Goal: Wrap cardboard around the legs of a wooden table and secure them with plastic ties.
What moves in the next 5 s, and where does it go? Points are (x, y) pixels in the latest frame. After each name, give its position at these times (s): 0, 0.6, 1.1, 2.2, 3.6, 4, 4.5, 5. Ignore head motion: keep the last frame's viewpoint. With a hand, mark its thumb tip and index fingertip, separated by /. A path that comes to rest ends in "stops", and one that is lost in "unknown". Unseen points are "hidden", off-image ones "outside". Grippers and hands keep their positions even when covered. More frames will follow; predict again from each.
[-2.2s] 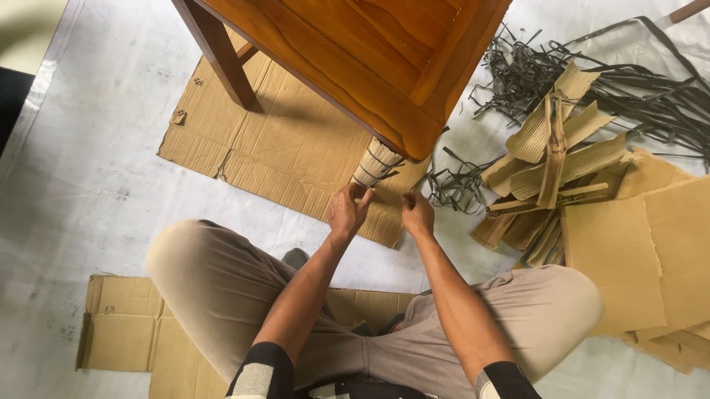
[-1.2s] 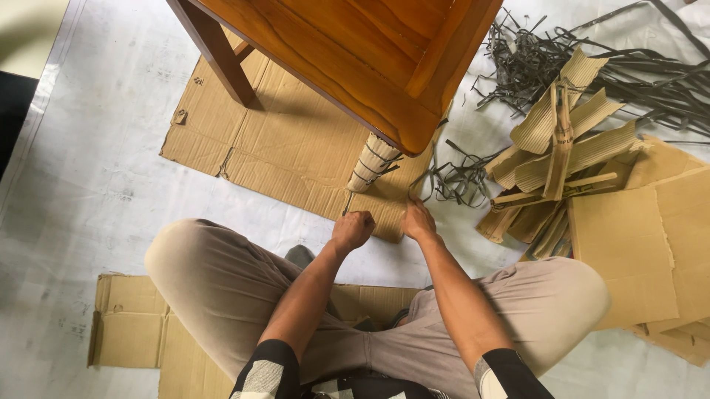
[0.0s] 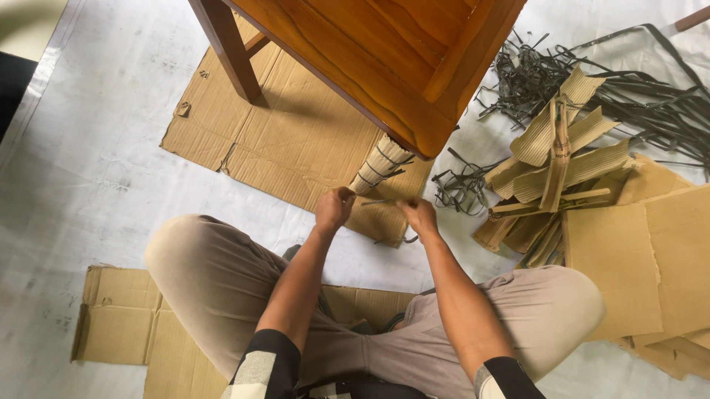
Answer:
black plastic tie: (383, 202) (385, 187) (363, 168) (367, 198) (366, 213) (360, 213) (358, 198) (362, 200)
left hand: (353, 200)/(354, 196) (355, 174)/(372, 146) (354, 166)/(355, 164) (360, 200)/(358, 199) (371, 217)/(371, 213) (363, 213)/(365, 209) (361, 203)/(358, 207) (363, 199)/(361, 204)
right hand: (399, 203)/(403, 208) (403, 179)/(399, 177) (395, 187)/(395, 187) (375, 211)/(373, 207) (366, 202)/(364, 197) (369, 204)/(361, 195) (373, 207)/(361, 201) (369, 206)/(366, 203)

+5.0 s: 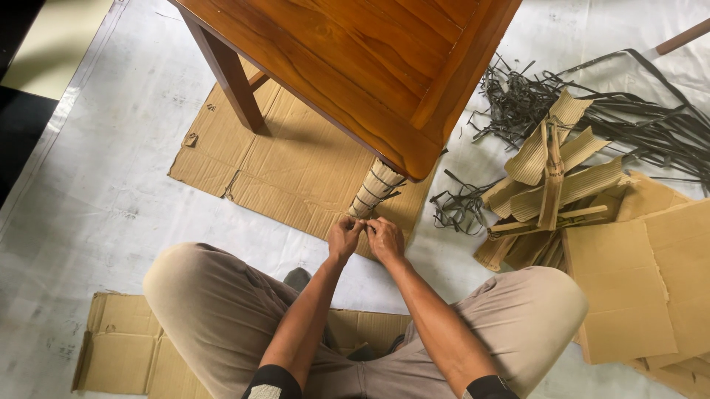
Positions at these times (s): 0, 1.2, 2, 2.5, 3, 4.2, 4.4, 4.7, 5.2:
left hand: (362, 222)/(361, 226) (365, 225)/(362, 221) (361, 228)/(360, 227) (352, 220)/(353, 221) (344, 215)/(346, 217) (358, 225)/(361, 222) (358, 225)/(359, 220) (357, 212)/(361, 219) (362, 216)/(360, 219)
right hand: (369, 228)/(366, 225) (369, 226)/(365, 222) (372, 228)/(367, 222) (383, 219)/(382, 216) (385, 216)/(386, 215) (366, 224)/(360, 219) stops

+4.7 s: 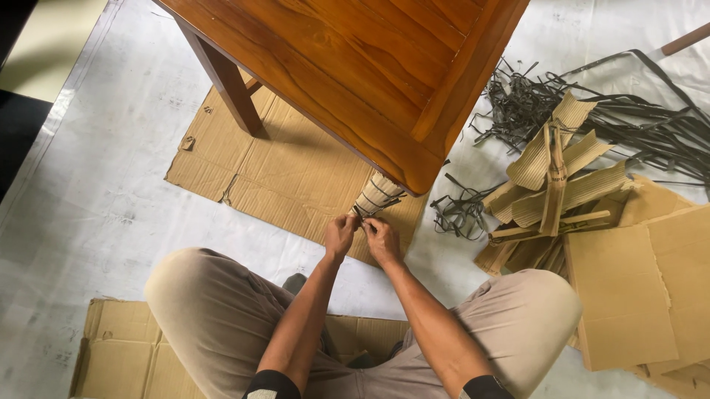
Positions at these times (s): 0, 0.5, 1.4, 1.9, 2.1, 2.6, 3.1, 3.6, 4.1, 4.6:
right hand: (364, 224)/(361, 223) (365, 225)/(363, 223) (366, 225)/(362, 220) (366, 225)/(360, 221) (367, 226)/(362, 221) (366, 226)/(362, 220) (368, 226)/(363, 219) (369, 225)/(365, 219) (378, 217)/(383, 212) (391, 207)/(395, 205)

